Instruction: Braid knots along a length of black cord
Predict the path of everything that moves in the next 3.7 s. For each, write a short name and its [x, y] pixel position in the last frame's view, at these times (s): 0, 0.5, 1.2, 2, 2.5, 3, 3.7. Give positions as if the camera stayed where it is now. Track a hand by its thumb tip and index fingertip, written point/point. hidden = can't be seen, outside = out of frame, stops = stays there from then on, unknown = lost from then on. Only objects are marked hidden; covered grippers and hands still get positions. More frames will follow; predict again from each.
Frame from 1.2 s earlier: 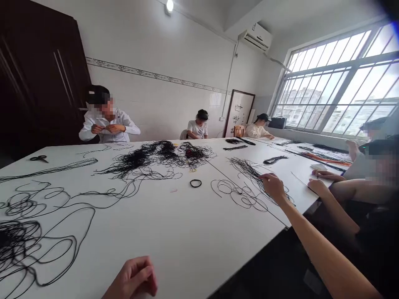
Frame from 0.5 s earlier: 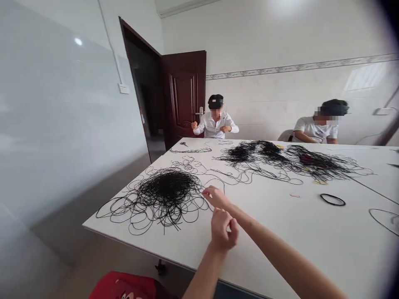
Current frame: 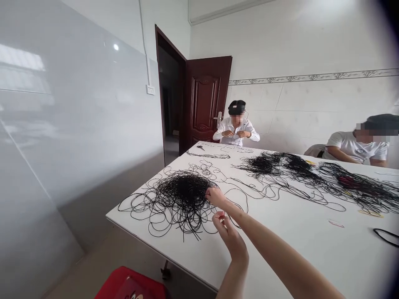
single long black cord: hidden [210, 193] [251, 221] [362, 261] outside outside outside
left hand: [225, 212]/[223, 208] [233, 213]/[231, 211] [228, 200]/[230, 198] [212, 156]/[215, 157] outside [253, 198]/[250, 199] [332, 199]/[329, 204]
right hand: [203, 195]/[205, 192] [206, 192]/[208, 190] [256, 222]/[261, 229] unknown

